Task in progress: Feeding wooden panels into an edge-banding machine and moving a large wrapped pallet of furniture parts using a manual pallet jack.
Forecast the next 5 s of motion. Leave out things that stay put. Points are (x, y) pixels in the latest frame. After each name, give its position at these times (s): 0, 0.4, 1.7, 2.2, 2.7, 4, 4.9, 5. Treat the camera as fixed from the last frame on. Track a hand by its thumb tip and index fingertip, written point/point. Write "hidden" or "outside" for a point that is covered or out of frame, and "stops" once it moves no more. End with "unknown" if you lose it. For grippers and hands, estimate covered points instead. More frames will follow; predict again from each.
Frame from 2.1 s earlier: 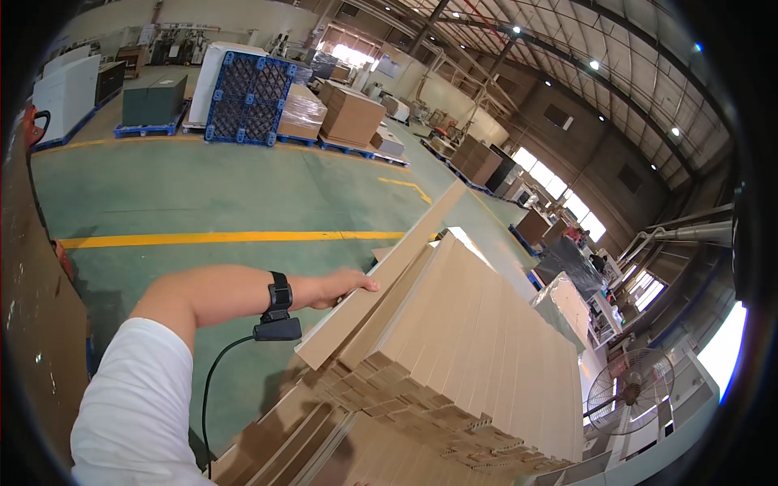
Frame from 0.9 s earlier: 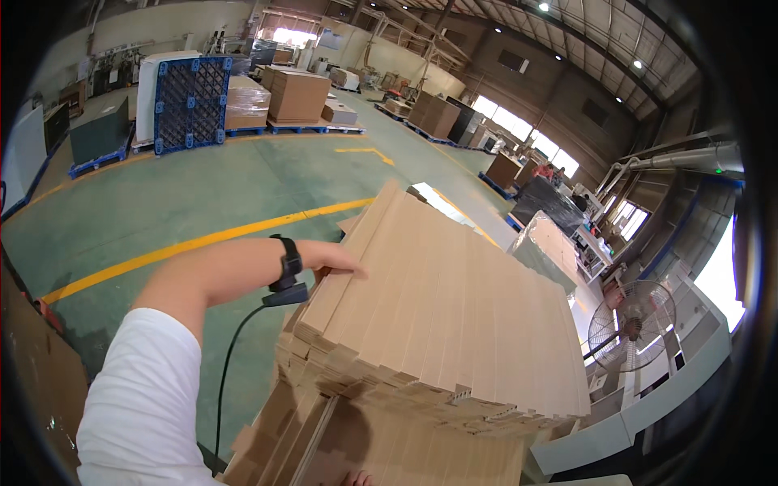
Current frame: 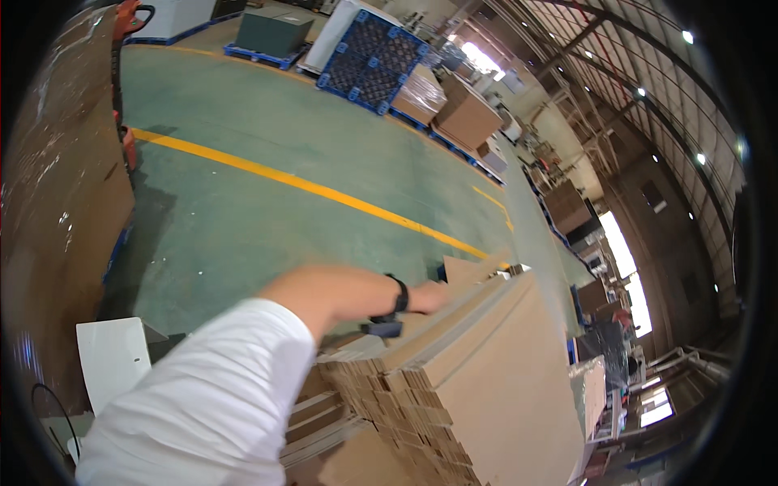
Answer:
long narrow wooden panel: hidden hidden hidden hidden (451, 287) (442, 317) hidden hidden
left hand: (452, 307)/(442, 302) (446, 313)/(438, 308) (441, 310)/(440, 303) (443, 321)/(440, 313) (453, 305)/(461, 289) (450, 328)/(445, 323) (248, 392)/(252, 383) (280, 455)/(286, 449)

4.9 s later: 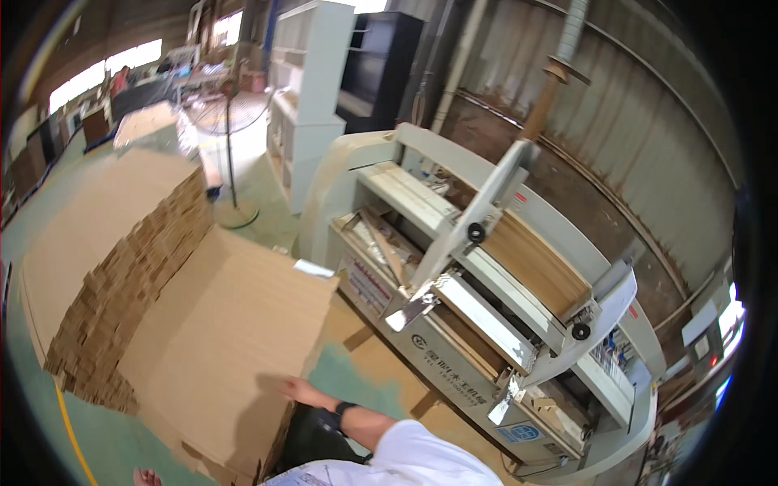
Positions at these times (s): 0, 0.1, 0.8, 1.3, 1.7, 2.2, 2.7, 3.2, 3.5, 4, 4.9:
bundle of white-edged wooden panels: (484, 320) (484, 320) (484, 320) (484, 320) (478, 323) (466, 332) (456, 382) (478, 389) (480, 381) hidden hidden
left hand: (134, 472)/(139, 471) (139, 440)/(142, 436) (435, 297)/(432, 297) (439, 285)/(434, 278) (444, 309)/(447, 287) (463, 345)/(483, 328) (456, 389)/(480, 391) (469, 396)/(488, 386) (410, 396)/(408, 380) (373, 430)/(367, 421) outside
right hand: (274, 389)/(275, 383) (332, 394)/(330, 393) (473, 475)/(471, 482) (479, 459)/(475, 469) (473, 476)/(466, 482) (469, 479)/(467, 479) (487, 386)/(475, 391) (484, 403)/(473, 400) (486, 404)/(499, 381) (474, 381)/(481, 358) (318, 358)/(319, 310)

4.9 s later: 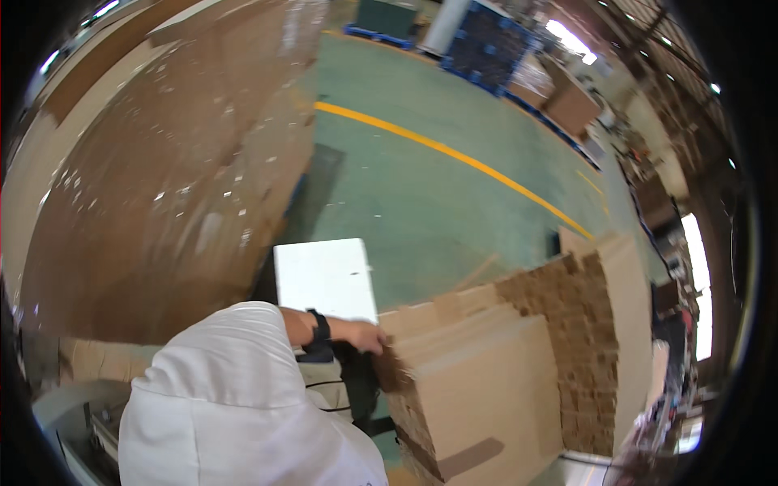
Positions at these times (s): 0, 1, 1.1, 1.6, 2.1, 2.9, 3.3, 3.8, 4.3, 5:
bundle of white-edged wooden panels: hidden (353, 196) (348, 166) (335, 93) (357, 116) (419, 87) (465, 79) (502, 109) (576, 194) (607, 247)
left hand: (373, 353)/(371, 343) (166, 366)/(170, 367) (175, 338)/(178, 337) (192, 330)/(195, 331) (181, 362)/(187, 368) (230, 167)/(226, 177) (345, 95)/(343, 101) (498, 104)/(500, 119) (579, 193)/(576, 207) (615, 243)/(601, 258)
right hand: outside (361, 195)/(399, 192) (342, 171)/(373, 158) (331, 90)/(340, 93) (367, 100)/(379, 106) (413, 91)/(427, 93) (458, 87)/(476, 83) (499, 103)/(508, 109) (574, 190)/(581, 207) (599, 258)/(589, 279)

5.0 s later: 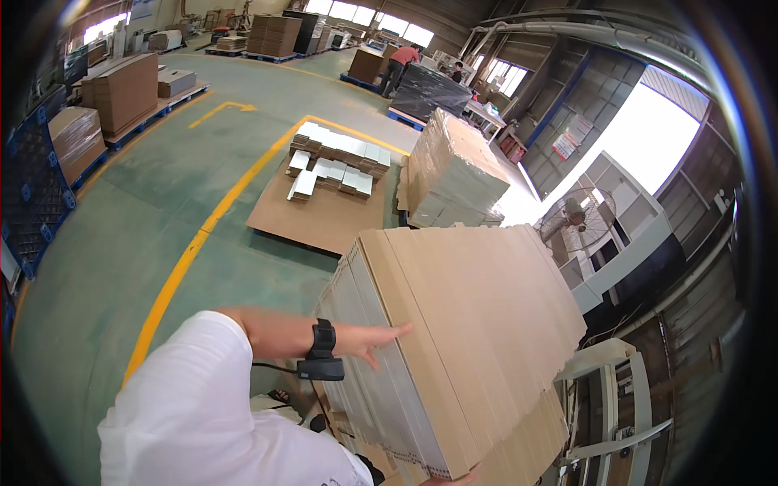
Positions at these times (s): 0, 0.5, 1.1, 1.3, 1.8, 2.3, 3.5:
bundle of white-edged wooden panels: (411, 346) (403, 342) (399, 358) (389, 365) stops
left hand: (412, 325)/(403, 330) (383, 254)/(362, 252) (374, 232)/(372, 239) (353, 212)/(344, 229) (357, 210)/(364, 233) (341, 216)/(351, 236) (341, 310)/(345, 298)
right hand: (483, 467)/(480, 454) (472, 467)/(474, 463) outside/(485, 470) (464, 483)/(459, 468) (438, 465)/(433, 457) outside/(441, 469) (429, 465)/(422, 448)

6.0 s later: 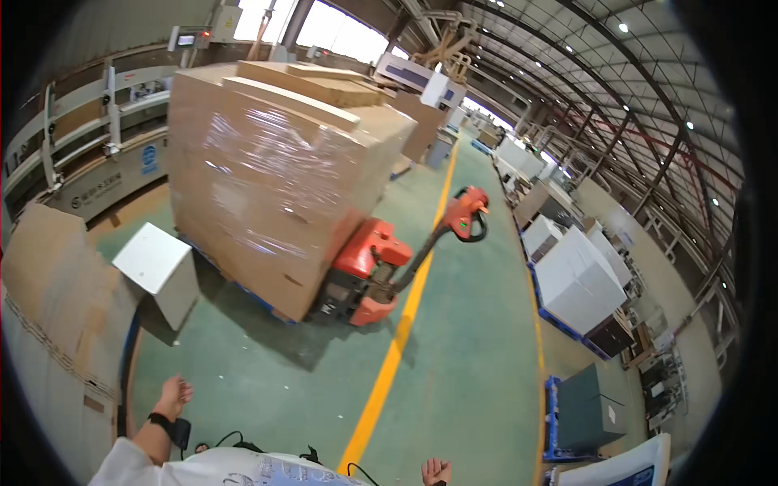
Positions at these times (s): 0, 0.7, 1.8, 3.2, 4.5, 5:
orange pallet jack: (379, 277) (379, 277) (369, 268) (398, 277) stops
left hand: (181, 379)/(186, 384) (430, 287)/(428, 295) (474, 234)/(469, 223) (491, 320)/(484, 313) stops
right hand: (451, 462)/(441, 461) (533, 316)/(525, 316) (467, 183)/(461, 191) (509, 283)/(496, 275) (503, 274)/(498, 274) (502, 271)/(496, 274)

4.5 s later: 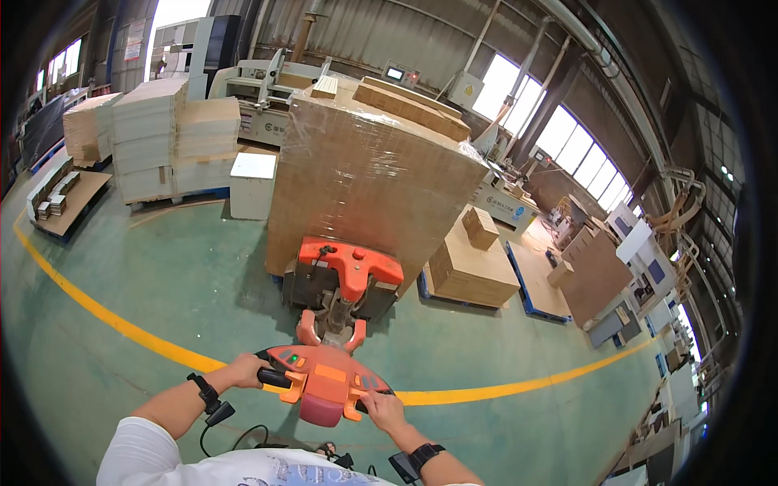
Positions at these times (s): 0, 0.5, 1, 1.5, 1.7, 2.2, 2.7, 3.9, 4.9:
large plastic-wrapped pallet of panels: (368, 182) (368, 182) (368, 182) (368, 182) (368, 182) (368, 182) (367, 193) (346, 184) (354, 192)
left hand: (261, 388)/(268, 374) (262, 386)/(267, 371) (267, 382)/(269, 369) (267, 381)/(273, 367) (270, 381)/(272, 368) (269, 381)/(272, 367) (272, 383)/(276, 369) (285, 384)/(293, 374) (278, 410)/(283, 403)
right hand: (362, 397)/(365, 397) (364, 391)/(367, 396) (364, 391)/(369, 390) (363, 394)/(365, 382) (367, 388)/(369, 386) (369, 383)/(370, 386) (360, 397)/(365, 373) (369, 408)/(371, 381) (364, 434)/(372, 420)

